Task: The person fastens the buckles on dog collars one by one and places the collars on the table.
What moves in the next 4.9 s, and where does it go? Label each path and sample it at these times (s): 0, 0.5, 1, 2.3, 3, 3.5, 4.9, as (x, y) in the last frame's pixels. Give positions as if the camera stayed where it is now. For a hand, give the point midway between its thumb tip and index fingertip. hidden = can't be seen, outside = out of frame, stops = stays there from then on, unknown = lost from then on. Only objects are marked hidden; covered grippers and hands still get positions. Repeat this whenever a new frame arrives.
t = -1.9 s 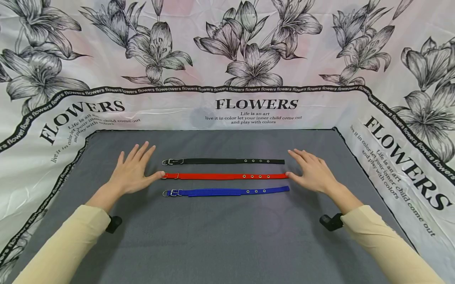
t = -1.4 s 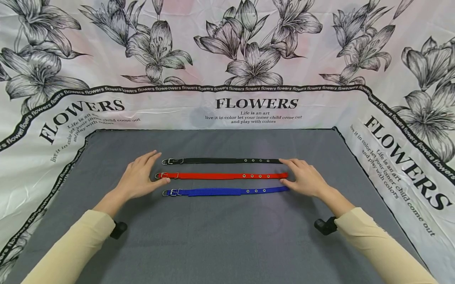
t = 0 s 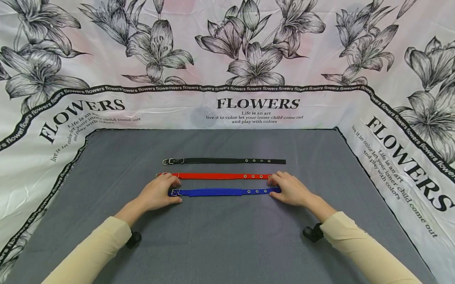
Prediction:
blue dog collar: (225, 192) (225, 192) (225, 192) (224, 173) (224, 169) (223, 177) (222, 190)
left hand: (186, 193) (185, 195) (184, 195) (178, 175) (180, 163) (183, 155) (209, 155)
right hand: (272, 189) (273, 191) (272, 189) (274, 175) (270, 163) (265, 158) (237, 159)

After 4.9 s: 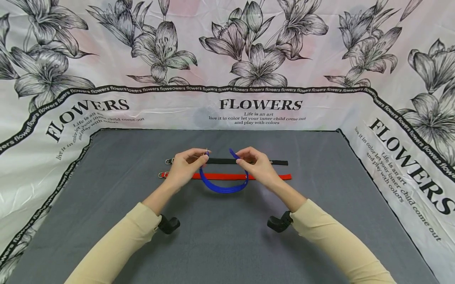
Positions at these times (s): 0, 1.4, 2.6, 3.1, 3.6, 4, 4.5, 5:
blue dog collar: (225, 190) (224, 190) (225, 194) (225, 196) (224, 196) (222, 196) (221, 201) (220, 200)
left hand: (212, 155) (221, 161) (223, 160) (223, 159) (220, 155) (219, 153) (221, 155) (223, 159)
right hand: (240, 159) (231, 164) (231, 164) (228, 163) stops

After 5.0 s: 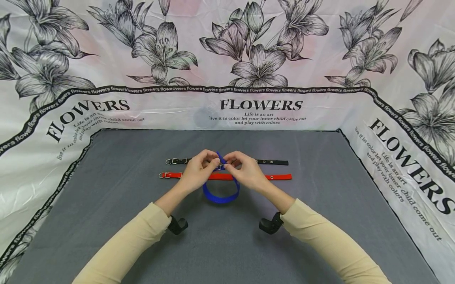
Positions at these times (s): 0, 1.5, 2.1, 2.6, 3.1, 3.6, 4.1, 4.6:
blue dog collar: (221, 200) (215, 193) (213, 193) (215, 191) (216, 190) stops
left hand: (223, 159) (225, 157) (224, 154) (225, 157) (222, 153) (214, 146) (220, 151) (218, 149)

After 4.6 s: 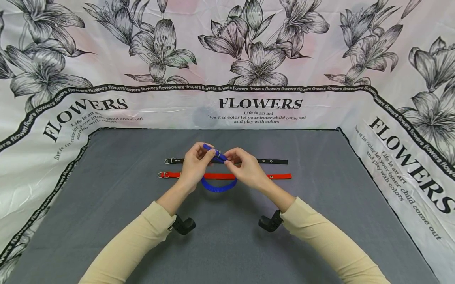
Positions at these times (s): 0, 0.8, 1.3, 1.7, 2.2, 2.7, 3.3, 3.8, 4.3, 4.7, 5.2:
left hand: (218, 149) (212, 143) (215, 144) (214, 145) (223, 158) stops

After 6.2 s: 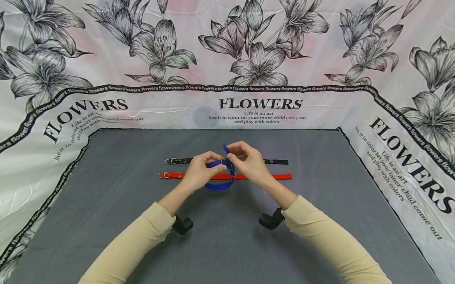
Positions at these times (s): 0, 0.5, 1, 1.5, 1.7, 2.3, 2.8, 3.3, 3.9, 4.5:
left hand: (229, 163) (227, 162) (227, 162) (228, 163) (228, 163) (229, 163) (228, 162) (229, 163) (225, 161) (221, 156)
right hand: (231, 152) (232, 157) (234, 163) (233, 164) (232, 162) (234, 162) (235, 161) (233, 165) (232, 164) (235, 169)

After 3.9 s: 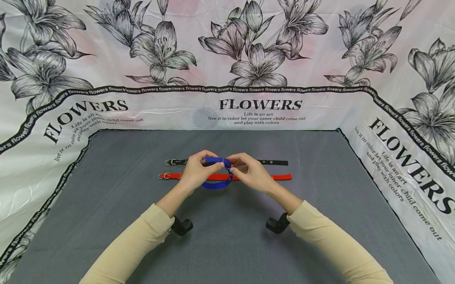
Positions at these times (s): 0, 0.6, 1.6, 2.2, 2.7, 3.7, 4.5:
blue dog collar: (216, 185) (216, 184) (210, 189) (198, 195) (187, 201) (166, 213) (165, 214)
left hand: (225, 162) (221, 157) (203, 163) (191, 172) (180, 179) (161, 189) (159, 190)
right hand: (232, 165) (235, 170) (226, 168) (216, 173) (205, 179) (185, 189) (185, 186)

